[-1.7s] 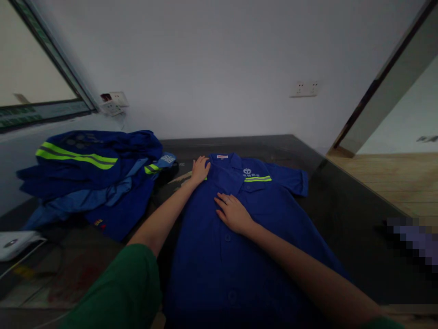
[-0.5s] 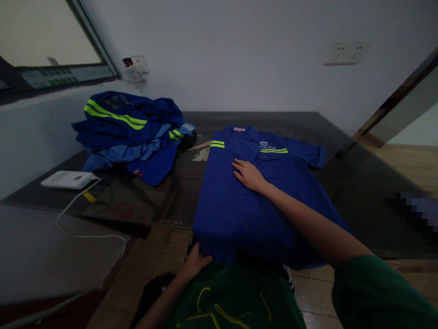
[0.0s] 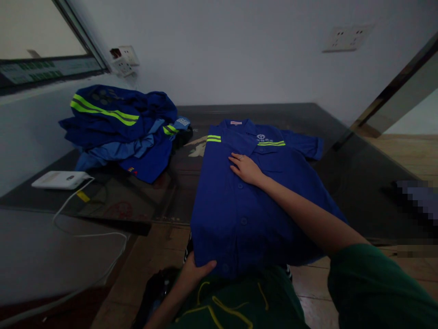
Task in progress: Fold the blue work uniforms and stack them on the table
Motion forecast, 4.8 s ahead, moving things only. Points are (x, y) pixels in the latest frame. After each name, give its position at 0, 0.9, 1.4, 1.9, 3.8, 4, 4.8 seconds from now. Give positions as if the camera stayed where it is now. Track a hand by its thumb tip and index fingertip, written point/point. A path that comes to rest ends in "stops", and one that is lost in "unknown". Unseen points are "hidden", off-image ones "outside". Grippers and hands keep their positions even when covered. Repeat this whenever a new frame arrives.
blue work shirt with reflective stripes: (249, 192) (251, 190) (254, 190) (254, 190) (250, 194) (241, 189) (236, 188)
left hand: (215, 259)/(208, 249) (200, 249)/(206, 246) (192, 247)/(191, 241) (226, 166)/(233, 164) (263, 117)/(269, 109) (232, 120)/(239, 117) (222, 149)/(233, 135)

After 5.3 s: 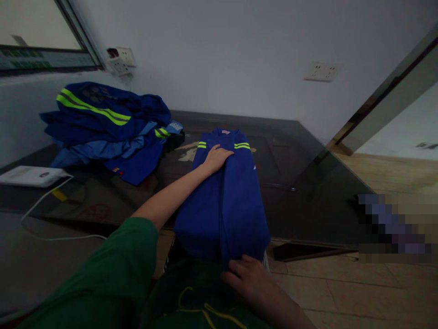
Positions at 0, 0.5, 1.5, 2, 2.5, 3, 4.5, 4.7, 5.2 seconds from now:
blue work shirt with reflective stripes: (223, 194) (222, 195) (221, 197) (216, 201) (218, 200) (221, 199) (218, 197) stops
left hand: (227, 156)/(234, 156) (217, 158)/(225, 151) (221, 162)/(226, 158) (216, 173)/(222, 168) (213, 171)/(222, 167) (211, 168)/(220, 165) (203, 159)/(214, 159) (208, 166)/(214, 167) (216, 176)/(222, 169)
right hand: (228, 275)/(224, 277) (239, 275)/(229, 270) (232, 224)/(222, 207) (232, 217)/(225, 211) (243, 140)/(238, 139) (239, 142)/(240, 143) (236, 146)/(237, 142) (237, 146)/(237, 142) (230, 158)/(226, 158)

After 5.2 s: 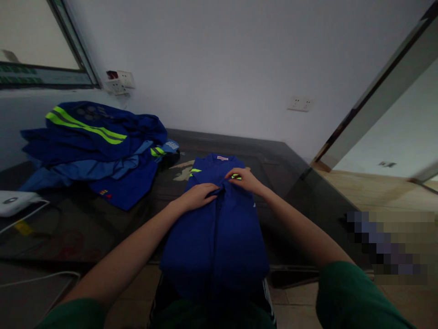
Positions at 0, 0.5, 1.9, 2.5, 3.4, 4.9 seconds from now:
blue work shirt with reflective stripes: (218, 221) (219, 224) (220, 227) (231, 225) stops
left hand: (216, 198)/(222, 191) (214, 195)/(217, 195) (222, 200)/(220, 196) (221, 207)/(226, 194) (225, 206)/(226, 196) (222, 195)/(230, 190)
right hand: (230, 180)/(226, 179) (229, 190)/(225, 192) (221, 188)/(219, 189) (231, 183)/(228, 177) (231, 176)/(228, 170) (230, 174)/(229, 168)

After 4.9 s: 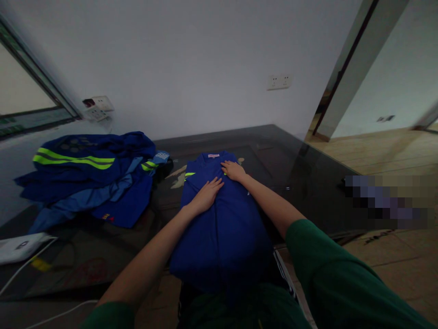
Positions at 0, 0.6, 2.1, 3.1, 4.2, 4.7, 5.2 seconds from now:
blue work shirt with reflective stripes: (219, 219) (219, 219) (219, 219) (223, 215) (221, 233) (224, 216) (226, 208)
left hand: (217, 191)/(224, 185) (222, 195)/(220, 181) (182, 310)/outside (191, 299)/(189, 286) unknown
right hand: (222, 169)/(221, 164) (222, 165)/(221, 160) (302, 272)/(310, 296) (283, 274)/(275, 265) (320, 269)/(308, 259) unknown

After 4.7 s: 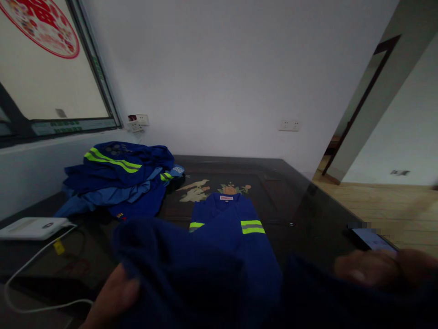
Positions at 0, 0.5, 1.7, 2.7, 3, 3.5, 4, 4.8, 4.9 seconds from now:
blue work shirt with reflective stripes: (229, 236) (229, 230) (227, 236) (226, 233) (226, 221) stops

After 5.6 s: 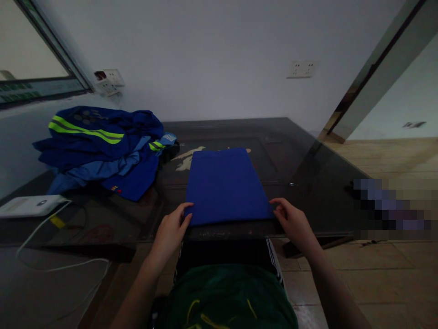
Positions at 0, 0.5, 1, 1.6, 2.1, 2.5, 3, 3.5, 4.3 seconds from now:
blue work shirt with reflective stripes: (225, 185) (225, 184) (225, 184) (225, 184) (238, 182) (242, 183) (279, 160) (314, 156) (313, 149)
left hand: (189, 214)/(191, 205) (223, 213)/(220, 192) (221, 219)/(219, 193) (206, 215)/(209, 202) (209, 182)/(211, 174) (211, 160)/(212, 161) (249, 140)/(248, 136) unknown
right hand: (274, 211)/(270, 205) (224, 212)/(224, 193) (228, 218)/(226, 196) (212, 208)/(212, 191) (267, 184)/(266, 173) (279, 184)/(275, 171) (317, 158)/(305, 150) (355, 156)/(350, 152) (345, 151)/(345, 149)

